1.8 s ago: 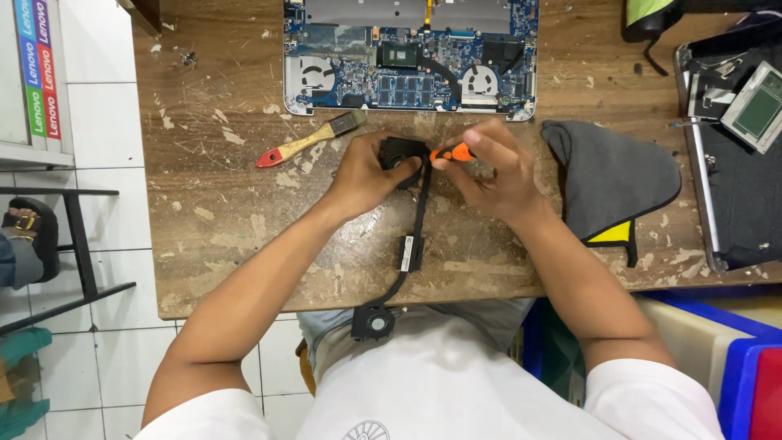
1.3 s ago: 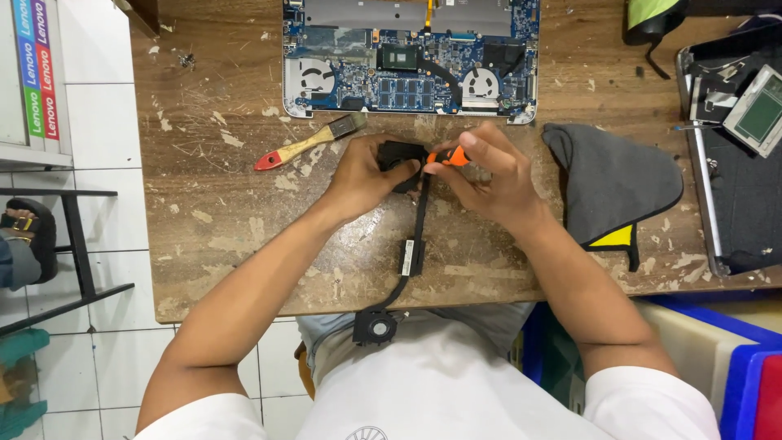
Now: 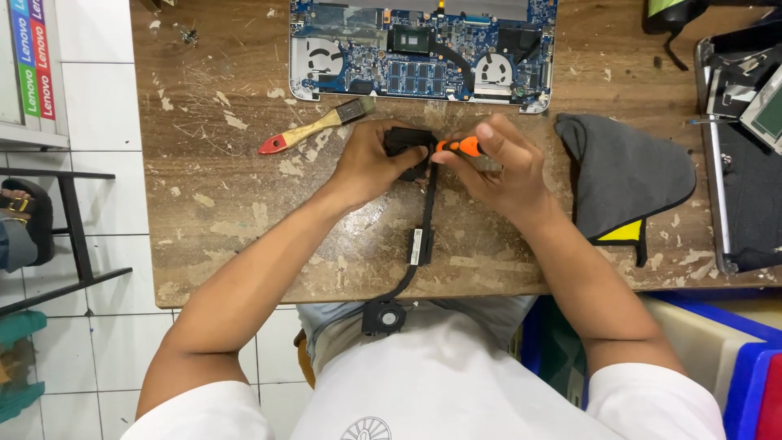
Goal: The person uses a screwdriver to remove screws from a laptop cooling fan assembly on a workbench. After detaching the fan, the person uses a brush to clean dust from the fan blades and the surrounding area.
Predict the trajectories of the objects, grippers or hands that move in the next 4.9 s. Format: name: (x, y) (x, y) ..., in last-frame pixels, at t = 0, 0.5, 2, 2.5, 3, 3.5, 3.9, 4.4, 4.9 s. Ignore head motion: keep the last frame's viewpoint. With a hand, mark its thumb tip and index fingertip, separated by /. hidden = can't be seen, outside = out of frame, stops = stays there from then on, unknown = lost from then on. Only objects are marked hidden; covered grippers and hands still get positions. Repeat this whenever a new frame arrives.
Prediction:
left hand: (429, 155)/(431, 141) (430, 156)/(431, 141) (420, 141)/(429, 141) (397, 102)/(426, 133) (393, 106)/(417, 145) (397, 107)/(426, 146) (403, 113)/(424, 146) (416, 114)/(420, 151) (415, 117)/(423, 146)
right hand: (453, 155)/(486, 126) (445, 151)/(481, 113) (447, 148)/(458, 108) (446, 154)/(466, 113) (450, 149)/(501, 107) (437, 160)/(482, 120) (445, 140)/(458, 131) (447, 150)/(479, 103) (448, 142)/(475, 109)

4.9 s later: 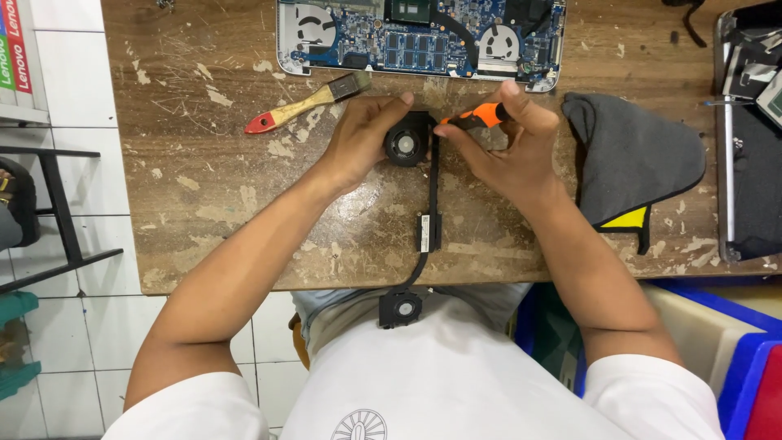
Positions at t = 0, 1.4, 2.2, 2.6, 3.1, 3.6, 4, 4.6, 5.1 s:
black laptop dual-fan and heat pipe assembly: (433, 222) (434, 222) (441, 217) (447, 219) (453, 222) (450, 218) stops
orange and black screwdriver: (477, 117) (474, 121) (518, 83) (511, 80) (503, 83) (509, 83) (513, 87) (503, 100) (487, 115)
left hand: (416, 92)/(423, 125) (422, 124)/(428, 120) (402, 123)/(435, 87) (425, 130)/(440, 102) (429, 130)/(441, 104) (424, 131)/(439, 107) (410, 120)/(433, 94) stops
right hand: (451, 121)/(482, 85) (441, 138)/(498, 83) (485, 92)/(575, 44) (478, 86)/(564, 34) (472, 90)/(553, 38) (475, 88)/(559, 37) (479, 92)/(564, 46) (473, 117)/(546, 70) (460, 125)/(518, 102)

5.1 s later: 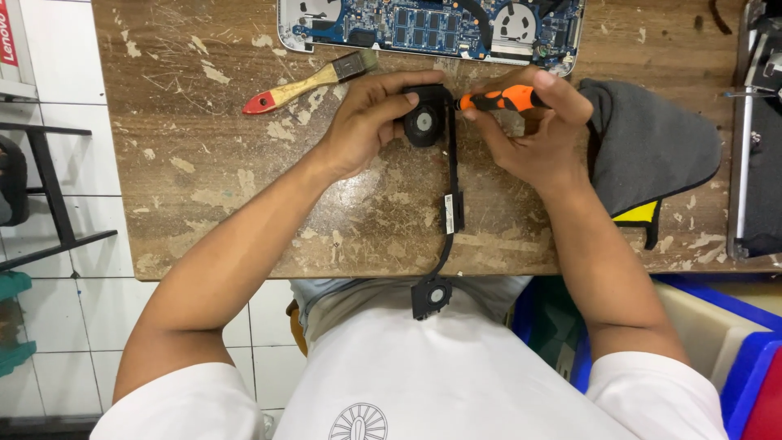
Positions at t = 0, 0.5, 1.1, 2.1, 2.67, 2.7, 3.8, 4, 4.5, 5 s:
black laptop dual-fan and heat pipe assembly: (455, 204) (455, 207) (448, 216) (408, 159) (432, 168) stops
orange and black screwdriver: (501, 99) (540, 78) (522, 66) (466, 77) (502, 68) (501, 69) (492, 72) stops
left hand: (417, 99)/(438, 75) (435, 119)/(445, 74) (438, 119)/(440, 107) (358, 41)/(346, 17) (403, 89)/(408, 69) (403, 89)/(408, 70) (410, 98)/(410, 95) stops
right hand: (470, 110)/(537, 86) (504, 82)/(609, 44) (506, 70)/(568, 51) (461, 82)/(498, 72) (503, 69)/(546, 47) (501, 69)/(543, 48) (492, 69)/(531, 49) stops

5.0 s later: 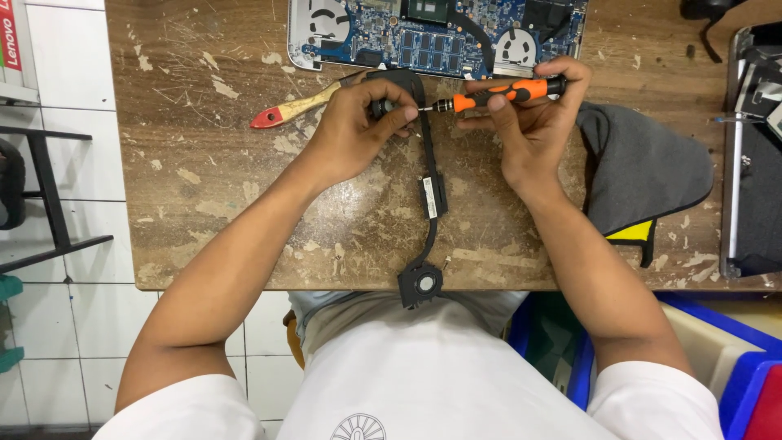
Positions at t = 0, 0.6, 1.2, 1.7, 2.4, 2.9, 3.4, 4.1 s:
black laptop dual-fan and heat pipe assembly: (435, 187) (435, 187) (437, 191) (441, 200) stops
orange and black screwdriver: (497, 95) (495, 98) (498, 100) (523, 100) (499, 127) (487, 131) (484, 129) (467, 135)
left hand: (413, 117)/(413, 115) (416, 117)/(413, 113) (418, 124)/(417, 119) (404, 118)/(413, 86) (414, 144)/(420, 87) stops
right hand: (496, 97)/(536, 78) (490, 99)/(533, 79) (484, 107)/(537, 79) (513, 101)/(579, 72) (478, 138)/(542, 103) (468, 142)/(524, 110) (464, 140)/(518, 107) (450, 145)/(502, 132)

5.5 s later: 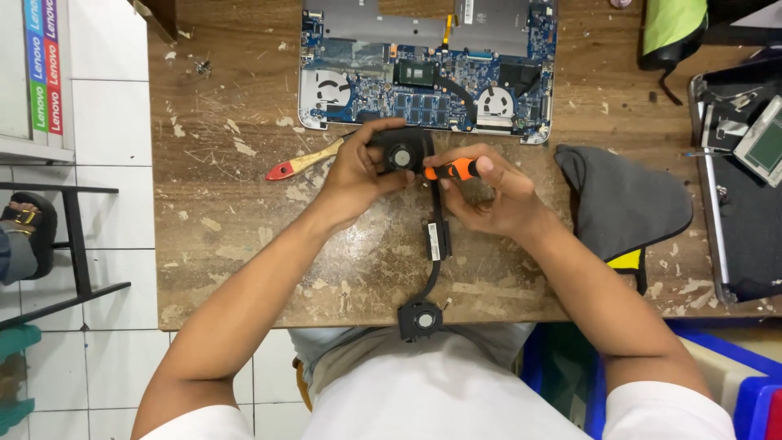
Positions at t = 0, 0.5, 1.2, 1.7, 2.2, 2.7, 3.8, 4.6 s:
black laptop dual-fan and heat pipe assembly: (440, 232) (438, 222) (435, 217) stops
orange and black screwdriver: (453, 170) (460, 159) (451, 152) (465, 134) (462, 144) stops
left hand: (413, 177)/(404, 119) (417, 167)/(415, 144) (421, 171)/(419, 135) (417, 173)/(413, 134) stops
right hand: (444, 183)/(475, 145) (449, 167)/(491, 135) (445, 166)/(476, 132) (448, 154)/(498, 113) (448, 158)/(498, 120) (453, 155)/(493, 123) (440, 156)/(478, 113) (443, 157)/(461, 122)

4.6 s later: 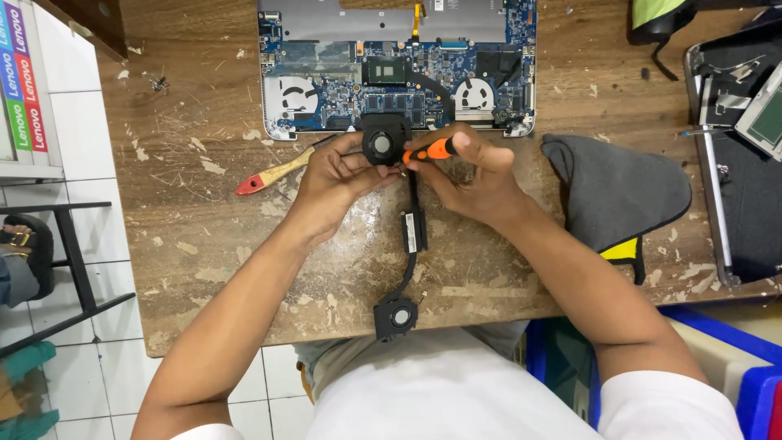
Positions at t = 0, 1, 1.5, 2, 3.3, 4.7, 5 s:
orange and black screwdriver: (430, 152) (437, 149) (435, 150) (434, 161) (452, 156) (457, 139) (457, 138)
right hand: (417, 165)/(429, 131) (421, 164)/(438, 125) (412, 167)/(458, 120) (412, 173)/(416, 148) (430, 171)/(506, 142) (435, 149)/(507, 121) (436, 148)/(507, 121)

